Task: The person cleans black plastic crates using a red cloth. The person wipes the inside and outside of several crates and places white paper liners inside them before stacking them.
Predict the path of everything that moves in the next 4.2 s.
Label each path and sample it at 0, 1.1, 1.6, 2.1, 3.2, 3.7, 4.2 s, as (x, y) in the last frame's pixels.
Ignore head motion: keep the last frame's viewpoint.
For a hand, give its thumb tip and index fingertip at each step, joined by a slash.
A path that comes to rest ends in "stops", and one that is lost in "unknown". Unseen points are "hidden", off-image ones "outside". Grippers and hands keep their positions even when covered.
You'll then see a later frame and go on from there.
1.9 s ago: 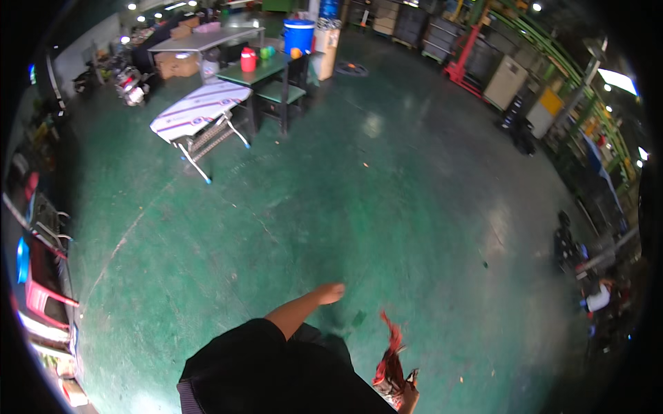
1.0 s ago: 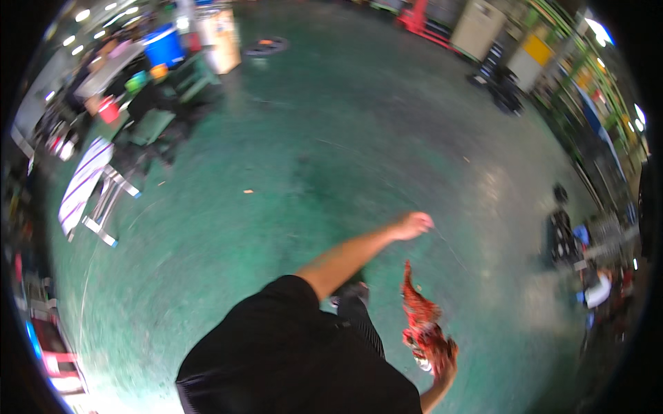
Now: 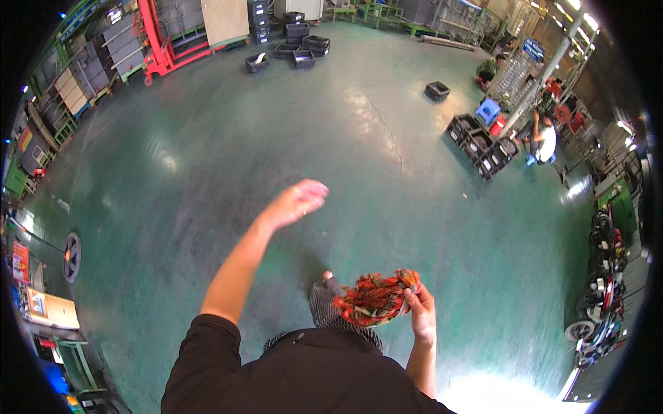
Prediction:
red patterned cloth: (375, 297) (364, 35) (341, 17) (357, 13) outside (319, 4) (318, 11)
left hand: (321, 203)/(325, 192) (358, 30)/(363, 30) (346, 17)/(348, 16) (352, 10)/(351, 11) outside (320, 5)/(316, 4) (320, 11)/(317, 12)
right hand: (408, 289)/(404, 280) (370, 36)/(369, 36) (380, 59)/(381, 61) (388, 48)/(389, 51) outside (337, 12)/(336, 13) (332, 12)/(330, 14)

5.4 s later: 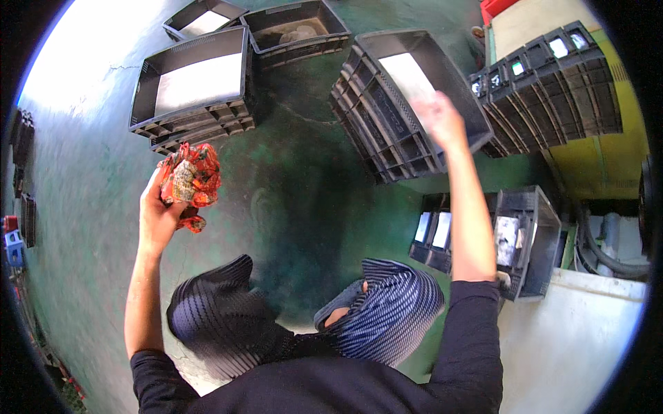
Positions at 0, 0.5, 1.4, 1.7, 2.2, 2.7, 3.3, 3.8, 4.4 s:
red patterned cloth: (190, 180) (169, 187) (151, 202) (149, 221) (152, 220) (144, 220) (146, 205) (139, 204) (95, 159)
black plastic crate: (420, 95) (415, 94) (289, 209) (289, 209) (289, 209) (293, 211) (321, 214) (331, 211) (320, 185)
white paper liner: (411, 85) (411, 85) (411, 85) (281, 203) (428, 91) (416, 126) stops
left hand: (187, 200)/(178, 163) (161, 194)/(146, 165) (143, 208)/(133, 191) (144, 227)/(132, 209) (145, 226)/(133, 210) (138, 231)/(126, 212) (140, 214)/(129, 193) (130, 215)/(116, 194) (52, 160)/(65, 132)
right hand: (413, 103)/(433, 91) (455, 144)/(458, 110) (291, 230)/(284, 193) (302, 207)/(290, 203) (432, 107)/(429, 96) (315, 264)/(314, 246) (362, 212)/(347, 224) (376, 213)/(368, 224) (334, 241)/(340, 232)

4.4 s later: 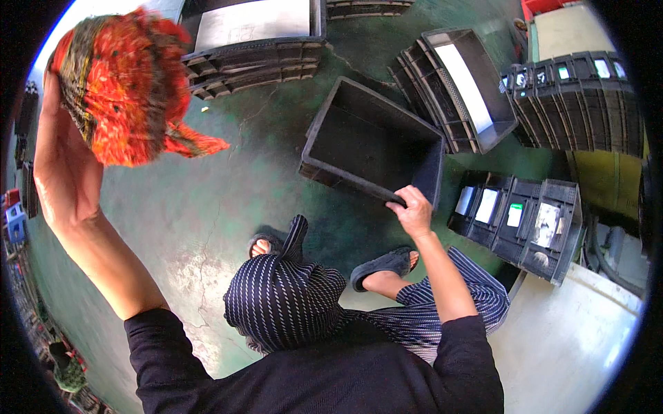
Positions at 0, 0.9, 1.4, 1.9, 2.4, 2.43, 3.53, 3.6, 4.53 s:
red patterned cloth: (122, 88) (362, 143) (377, 150) (399, 174) (367, 171) (379, 174) (306, 154) (321, 114) (425, 141)
black plastic crate: (373, 145) (380, 165) (377, 166) (373, 164) (369, 163) (369, 163) (376, 160) (375, 162) (367, 171)
left hand: (55, 91)/(79, 52) (336, 128)/(324, 109) (331, 129)/(325, 108) (325, 130)/(320, 110) (319, 130)/(316, 110) (321, 131)/(319, 110) (312, 128)/(323, 124) (312, 126)/(324, 126) (323, 140)/(311, 120)
right hand: (391, 205)/(398, 196) (329, 140)/(350, 126) (349, 130)/(374, 136) (397, 190)/(399, 177) (368, 167)/(369, 162) (379, 166)/(383, 162) (312, 149)/(317, 136) (324, 120)/(331, 108) (429, 145)/(433, 133)

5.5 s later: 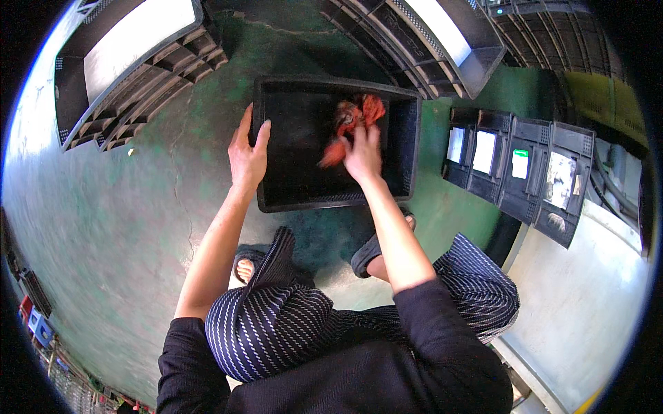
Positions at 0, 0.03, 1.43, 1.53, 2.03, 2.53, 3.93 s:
red patterned cloth: (353, 122) (360, 122) (307, 120) (298, 141) (273, 307) (253, 314) (203, 316)
white paper liner: (441, 29) (441, 29) (441, 29) (441, 29) (406, 15) outside (322, 140)
left hand: (267, 124)/(249, 105) (270, 124)/(252, 104) (306, 130)/(288, 80) (286, 142)/(277, 104) (259, 337)/(237, 296) (232, 349)/(206, 310) (180, 349)/(148, 315)
right hand: (338, 138)/(348, 119) (331, 135)/(341, 114) (333, 146)/(322, 103) (389, 52)/(362, 44) (412, 59)/(409, 21) (512, 35)/(491, 9) (353, 167)/(330, 133)

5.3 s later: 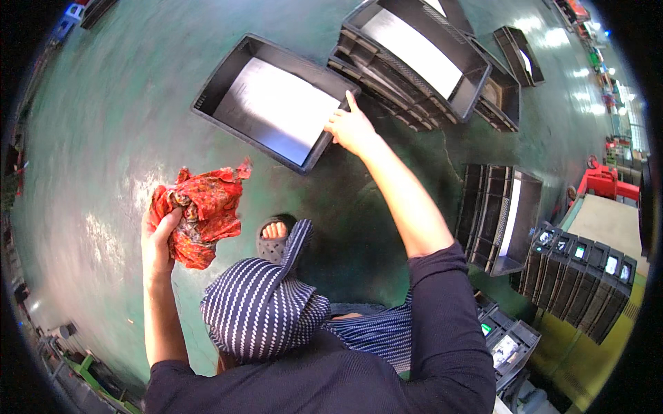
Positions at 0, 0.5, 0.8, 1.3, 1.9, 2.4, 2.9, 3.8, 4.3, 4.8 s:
red patterned cloth: (200, 213) (171, 242) (181, 241) (192, 243) (224, 194) (218, 185) (215, 191) (207, 218) (301, 194) (288, 205)
black plastic crate: (275, 101) (226, 103) (224, 101) (307, 131) (271, 116) (301, 101) (285, 119) (263, 81) stops
white paper liner: (276, 109) (223, 106) (210, 103) (307, 123) (270, 120) (296, 139) (284, 120) (267, 82) stops
black plastic crate: (416, 54) (416, 54) (416, 54) (416, 54) (416, 54) (416, 54) (416, 54) (422, 79) (408, 216) (411, 219)
white paper liner: (414, 51) (414, 51) (414, 51) (414, 51) (414, 51) (414, 51) (414, 51) (414, 77) (391, 210) (383, 200)
left hand: (171, 211)/(169, 189) (155, 239)/(153, 220) (170, 235)/(170, 219) (184, 234)/(186, 224) (233, 180)/(220, 170) (254, 196)/(230, 191) (221, 176)/(206, 168) (176, 199)/(193, 197) (281, 155)/(283, 159) (250, 159)/(259, 165)
right hand: (334, 138)/(325, 125) (253, 120)/(251, 101) (265, 116)/(256, 95) (362, 204)/(345, 199) (356, 202)/(347, 200) (346, 196)/(335, 191) (326, 195)/(309, 189) (418, 134)/(430, 124) (372, 259)/(380, 249) (395, 223)/(401, 213)

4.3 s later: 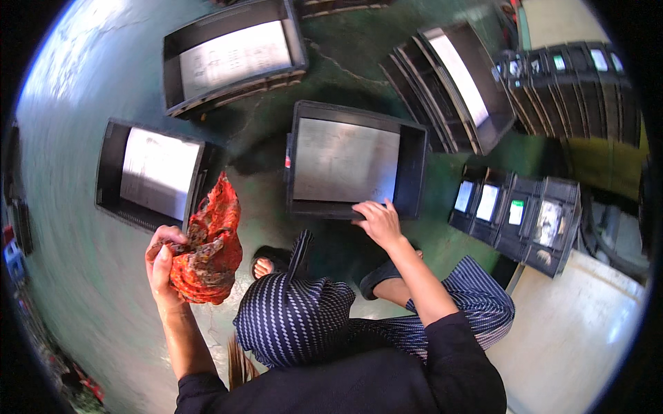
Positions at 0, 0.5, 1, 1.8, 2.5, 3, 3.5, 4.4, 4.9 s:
red patterned cloth: (204, 252) (214, 258) (210, 257) (207, 249) (202, 275) (216, 230) (195, 253) (188, 257) (175, 256)
black plastic crate: (355, 161) (358, 163) (358, 163) (358, 163) (358, 163) (380, 134) (379, 134) (384, 144) (368, 127)
white paper liner: (346, 162) (340, 157) (513, 88) (470, 64) stops
left hand: (162, 247)/(177, 238) (158, 259)/(171, 253) (153, 255)/(167, 248) (154, 241)/(170, 237) (145, 277)/(158, 271) (157, 231)/(169, 226) (146, 248)/(157, 240) (140, 255)/(154, 248) (133, 255)/(145, 248)
right hand: (356, 220)/(357, 206) (360, 170)/(357, 158) (543, 101)/(546, 96) (379, 209)/(383, 193) (398, 118)/(402, 104) (431, 157)/(433, 168) (421, 164)/(404, 162) (418, 168)/(403, 167) (411, 161)/(397, 159)

